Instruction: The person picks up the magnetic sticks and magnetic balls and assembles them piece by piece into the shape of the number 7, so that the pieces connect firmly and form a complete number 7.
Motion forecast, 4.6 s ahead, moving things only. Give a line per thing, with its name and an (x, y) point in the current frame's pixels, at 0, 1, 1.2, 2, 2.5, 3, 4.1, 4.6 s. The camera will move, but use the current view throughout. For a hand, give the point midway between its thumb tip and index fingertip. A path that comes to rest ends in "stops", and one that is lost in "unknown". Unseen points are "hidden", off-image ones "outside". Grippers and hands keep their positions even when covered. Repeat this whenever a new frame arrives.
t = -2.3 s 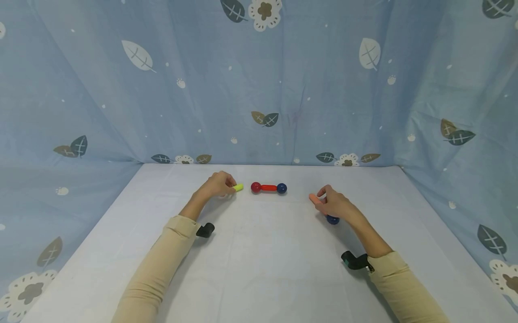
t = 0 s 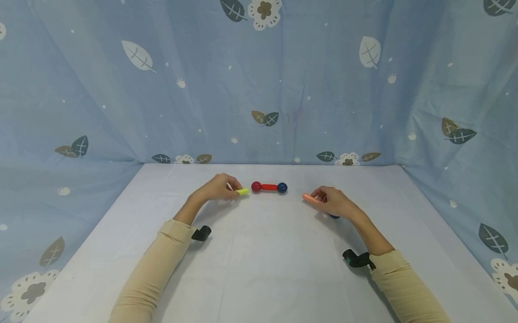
short yellow magnetic stick: (241, 192) (252, 195) (254, 194) (257, 195) (259, 194) (261, 195) (265, 198) (267, 199)
orange magnetic stick with blue ball: (317, 203) (308, 203) (306, 203) (303, 202) (300, 204) (297, 203) (292, 203) (291, 204)
left hand: (237, 195) (247, 197) (249, 197) (252, 197) (255, 197) (257, 198) (262, 200) (262, 201)
right hand: (312, 202) (304, 204) (303, 204) (300, 204) (295, 205) (292, 205) (287, 205) (286, 205)

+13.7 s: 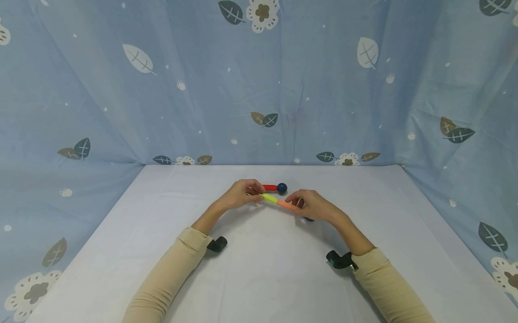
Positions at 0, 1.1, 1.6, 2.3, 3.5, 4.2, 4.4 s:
short yellow magnetic stick: (270, 198) (276, 202) (278, 203) (284, 203) stops
orange magnetic stick with blue ball: (291, 207) (296, 212) (297, 215) (295, 226) (290, 227) (288, 225) (285, 225)
left hand: (262, 197) (257, 194) (257, 194) (254, 192) (255, 186) stops
right hand: (287, 209) (292, 213) (289, 216) (287, 222) stops

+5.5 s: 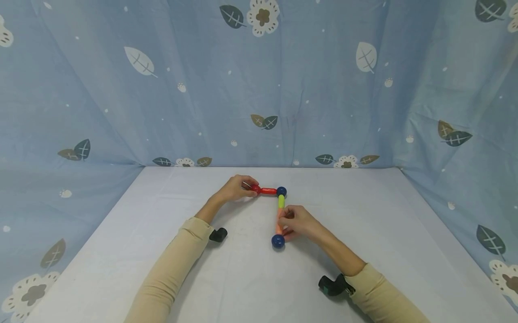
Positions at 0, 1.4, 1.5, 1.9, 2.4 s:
short yellow magnetic stick: (281, 202) (281, 203) (281, 202) (285, 201) (291, 198)
orange magnetic stick with blue ball: (279, 226) (275, 227) (276, 227) (282, 226) (289, 222)
left hand: (255, 191) (256, 191) (256, 191) (260, 190) (266, 187)

